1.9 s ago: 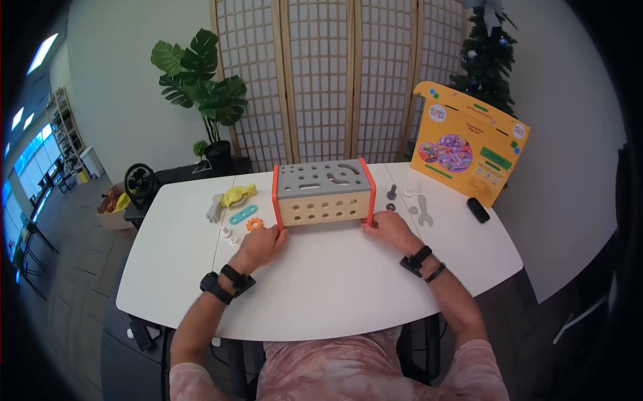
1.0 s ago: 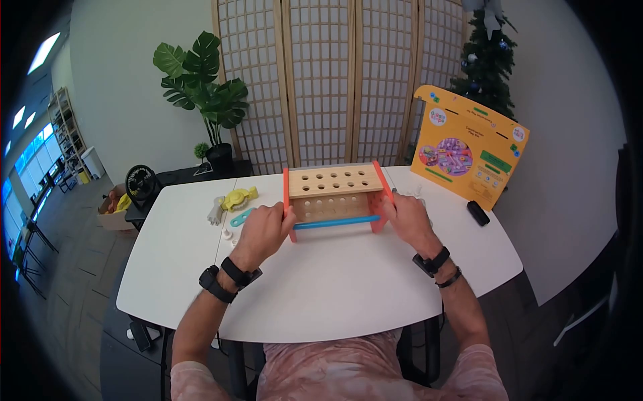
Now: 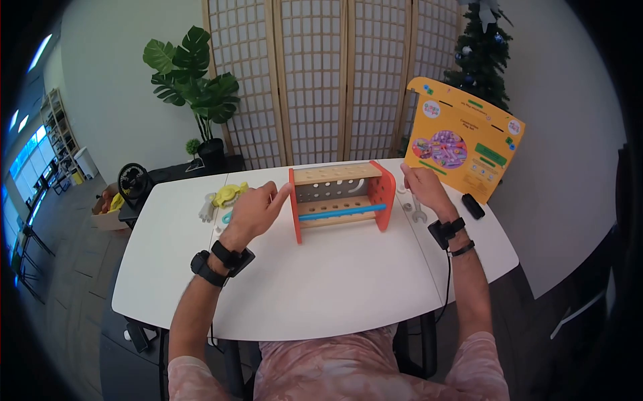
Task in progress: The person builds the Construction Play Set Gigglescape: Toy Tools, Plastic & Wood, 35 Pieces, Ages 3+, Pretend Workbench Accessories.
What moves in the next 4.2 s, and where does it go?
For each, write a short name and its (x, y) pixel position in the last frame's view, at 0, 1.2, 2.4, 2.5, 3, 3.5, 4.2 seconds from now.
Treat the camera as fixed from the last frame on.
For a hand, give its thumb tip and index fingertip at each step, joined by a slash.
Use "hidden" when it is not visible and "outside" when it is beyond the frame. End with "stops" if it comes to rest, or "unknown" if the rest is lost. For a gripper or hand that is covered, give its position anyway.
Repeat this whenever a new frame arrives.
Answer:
light gray toy wrench: (417, 208) (409, 230) (310, 259) (311, 258) (313, 257) (305, 269) (312, 247)
white toy nut: hidden (221, 238) (299, 260) (300, 260) (297, 249) (296, 242) (316, 226)
left hand: (289, 184)/(273, 200) (224, 241)/(222, 233) (292, 259)/(294, 244) (292, 259)/(295, 244) (286, 242)/(293, 238) (288, 235)/(287, 233) (292, 232)/(295, 214)
right hand: (402, 169)/(405, 184) (430, 234)/(426, 227) (343, 259)/(333, 247) (343, 260)/(333, 247) (339, 264)/(327, 247) (321, 273)/(308, 267) (328, 250)/(317, 248)

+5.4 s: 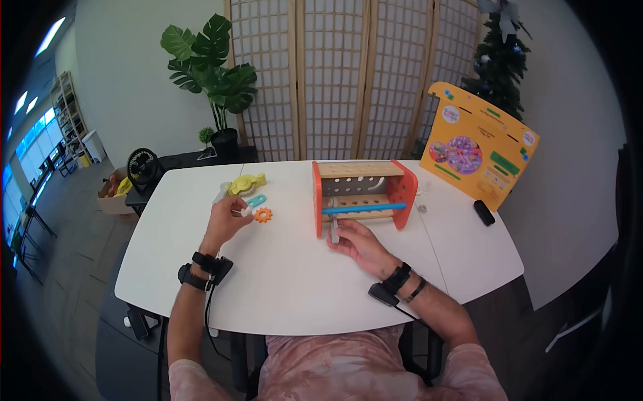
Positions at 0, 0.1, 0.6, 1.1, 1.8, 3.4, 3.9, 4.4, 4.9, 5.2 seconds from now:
white toy bolt: (246, 212) (263, 207) (308, 201) (312, 199) (312, 199) (314, 196) (313, 196) hidden hidden hidden
left hand: (251, 214)/(245, 204) (267, 213)/(261, 203) (305, 207)/(305, 192) (309, 205)/(310, 192) (307, 200)/(310, 194) (307, 194)/(307, 185) stops

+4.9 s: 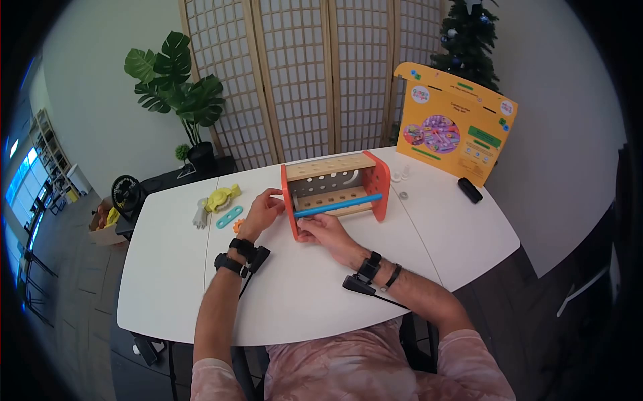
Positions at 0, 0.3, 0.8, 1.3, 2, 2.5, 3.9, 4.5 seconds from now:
wooden toy toolbox with red ends: (335, 191) (335, 191) (335, 191) (335, 191) (327, 194) (317, 200) (311, 202) (311, 202)
light gray toy wrench: (299, 218) (299, 218) (299, 218) (303, 230) (300, 249) (312, 273) (308, 250) (305, 248)
dark gray toy nut: hidden hidden hidden hidden hidden (381, 194) (379, 198) (384, 211)
left hand: (282, 203)/(283, 192) (283, 201)/(282, 191) (283, 203)/(276, 190) (281, 198)/(274, 186) (288, 203)/(287, 181) (277, 210)/(274, 189) (300, 257)/(305, 241) (298, 258)/(302, 241)

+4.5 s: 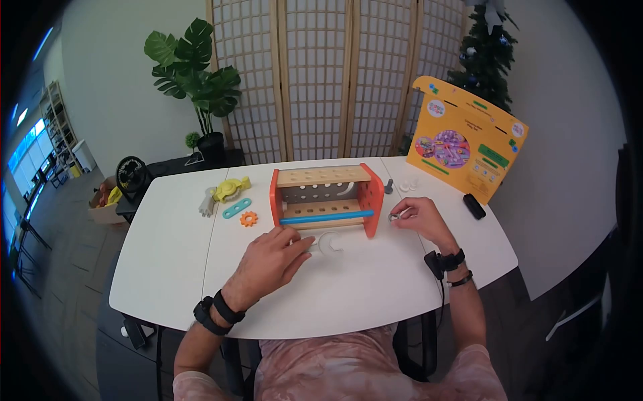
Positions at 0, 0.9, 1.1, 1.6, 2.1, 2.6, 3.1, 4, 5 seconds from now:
light gray toy wrench: (314, 247) (326, 246) (326, 244) (327, 245) (341, 264) (341, 261) (337, 256) (327, 237) (337, 205)
dark gray toy nut: (394, 218) (352, 240) (351, 238) (348, 237) (349, 238) (346, 231) (338, 226) (324, 208) (335, 186)
dark gray toy bolt: (389, 186) (389, 186) (389, 186) (389, 186) (389, 186) (389, 186) (389, 186) (390, 174) (338, 159)
left hand: (307, 255)/(312, 239) (316, 258)/(322, 239) (318, 257)/(322, 238) (322, 257)/(323, 240) (339, 265)/(357, 261) (337, 257)/(359, 258) (331, 251)/(351, 253) (322, 230)/(341, 232) (331, 196)/(343, 200)
right hand: (393, 221)/(394, 214) (360, 239)/(357, 227) (359, 236)/(361, 226) (361, 226)/(349, 221) (353, 226)/(361, 225) (355, 223)/(366, 220) (396, 202)/(396, 189) (387, 168)/(389, 168) (342, 157)/(340, 147)

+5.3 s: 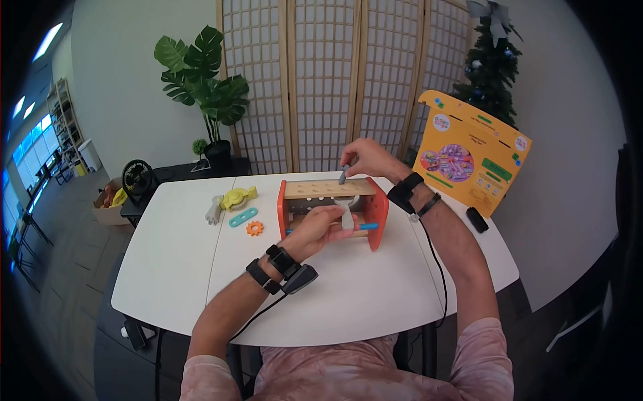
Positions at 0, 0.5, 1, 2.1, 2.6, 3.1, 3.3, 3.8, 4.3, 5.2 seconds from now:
right hand: (347, 173)/(345, 163) (346, 176)/(340, 167) (343, 180)/(336, 171) (334, 173)/(346, 170) (333, 169)/(344, 173) (330, 170)/(345, 172) (332, 169)/(346, 170) (331, 168)/(348, 173) stops

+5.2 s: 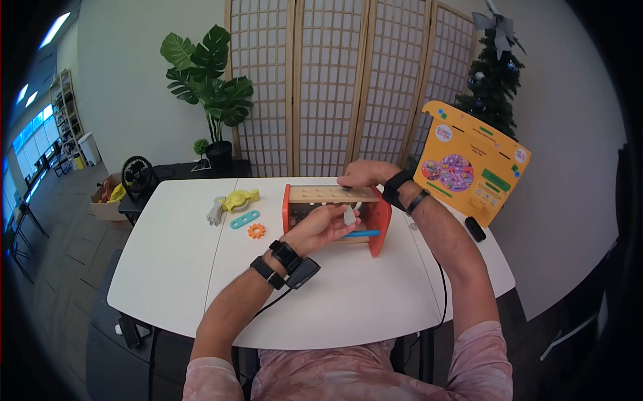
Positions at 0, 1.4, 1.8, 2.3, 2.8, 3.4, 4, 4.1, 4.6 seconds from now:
light gray toy wrench: (349, 214) (349, 214) (349, 213) (349, 214) (350, 214) (350, 214) (347, 242) (342, 245) (389, 213)
left hand: (343, 203)/(352, 204) (343, 203)/(352, 203) (344, 204)/(352, 204) (344, 204)/(352, 204) (344, 204)/(352, 203) (345, 204)/(352, 204) (343, 239)/(354, 236) (339, 245)/(352, 238) (333, 268)/(343, 256)
right hand: (337, 178)/(351, 182) (337, 180)/(350, 182) (337, 182)/(349, 184) (338, 183)/(352, 185) (339, 184)/(349, 186) (336, 185)/(349, 186) (364, 227)/(368, 228) (364, 255)/(357, 246) (395, 239)/(395, 228)

